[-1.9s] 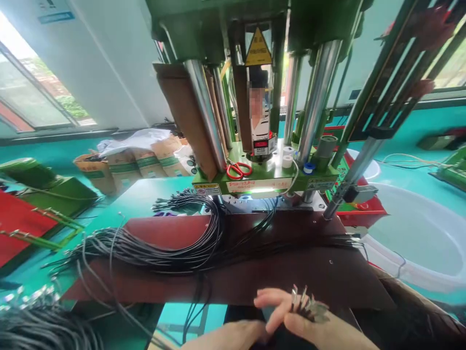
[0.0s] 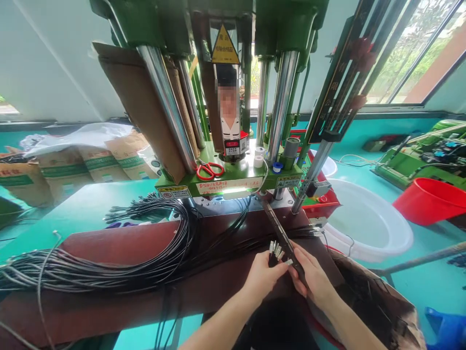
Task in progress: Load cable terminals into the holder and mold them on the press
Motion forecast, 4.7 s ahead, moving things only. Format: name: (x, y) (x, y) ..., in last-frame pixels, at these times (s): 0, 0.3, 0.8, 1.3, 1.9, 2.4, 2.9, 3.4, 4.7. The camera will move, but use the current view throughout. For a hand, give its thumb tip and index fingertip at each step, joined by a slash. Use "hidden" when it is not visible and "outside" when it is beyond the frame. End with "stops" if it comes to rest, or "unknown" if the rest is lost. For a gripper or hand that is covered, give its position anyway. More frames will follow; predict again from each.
bunch of black cables with metal terminals: (276, 256) (274, 255) (273, 254) (275, 253) (265, 247) (263, 247) (260, 245) (259, 245) (254, 243)
slotted metal terminal holder bar: (282, 236) (281, 236) (275, 232) (278, 235) (276, 236) (276, 238) (275, 240) (274, 241) (270, 242)
left hand: (291, 262)/(281, 265) (292, 262)/(280, 267) (287, 264)/(278, 268) (287, 254)/(281, 256) (273, 245)/(271, 255) (275, 246)/(268, 254) (263, 239)/(266, 251) (268, 243)/(264, 251) (260, 235)/(257, 248)
right hand: (293, 247)/(283, 239) (291, 250)/(284, 239) (287, 254)/(280, 241) (290, 253)/(283, 242) (287, 254)/(280, 242) (289, 255)/(281, 243) (287, 254)/(280, 243) (286, 254)/(278, 244) (286, 257)/(276, 247)

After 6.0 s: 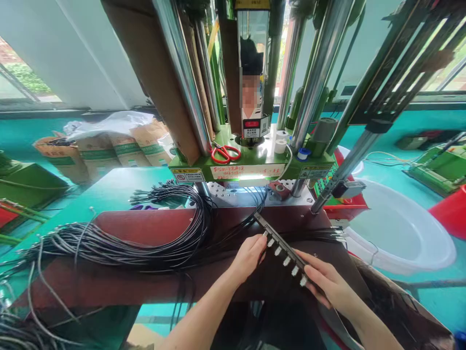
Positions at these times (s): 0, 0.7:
left hand: (268, 235)/(262, 253) (265, 235)/(265, 244)

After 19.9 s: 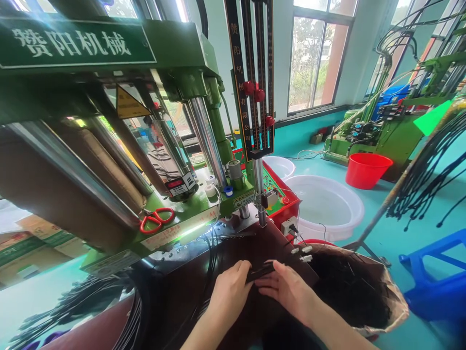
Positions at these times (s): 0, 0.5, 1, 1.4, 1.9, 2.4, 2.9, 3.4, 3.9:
bunch of black cables with metal terminals: (290, 259) (291, 277) (283, 268) (285, 271) (282, 277) (236, 281) (248, 279) (262, 279) (261, 279)
slotted metal terminal holder bar: (237, 236) (237, 236) (237, 236) (237, 236) (237, 236) (235, 234) (248, 257) (254, 257) (251, 255)
left hand: (248, 276)/(252, 276) (292, 328)/(294, 336) (274, 273)/(292, 288) (283, 274)/(289, 282) (275, 268)/(280, 277) (233, 276)/(233, 287) (246, 279)/(245, 287) (264, 280)/(262, 285) (261, 279)/(261, 288)
right hand: (275, 257)/(268, 263) (271, 298)/(257, 306) (260, 244)/(250, 247) (261, 249)/(253, 263) (244, 273)/(239, 266) (248, 237)/(238, 234) (258, 273)/(255, 273) (265, 265)/(257, 264) (261, 270)/(255, 264)

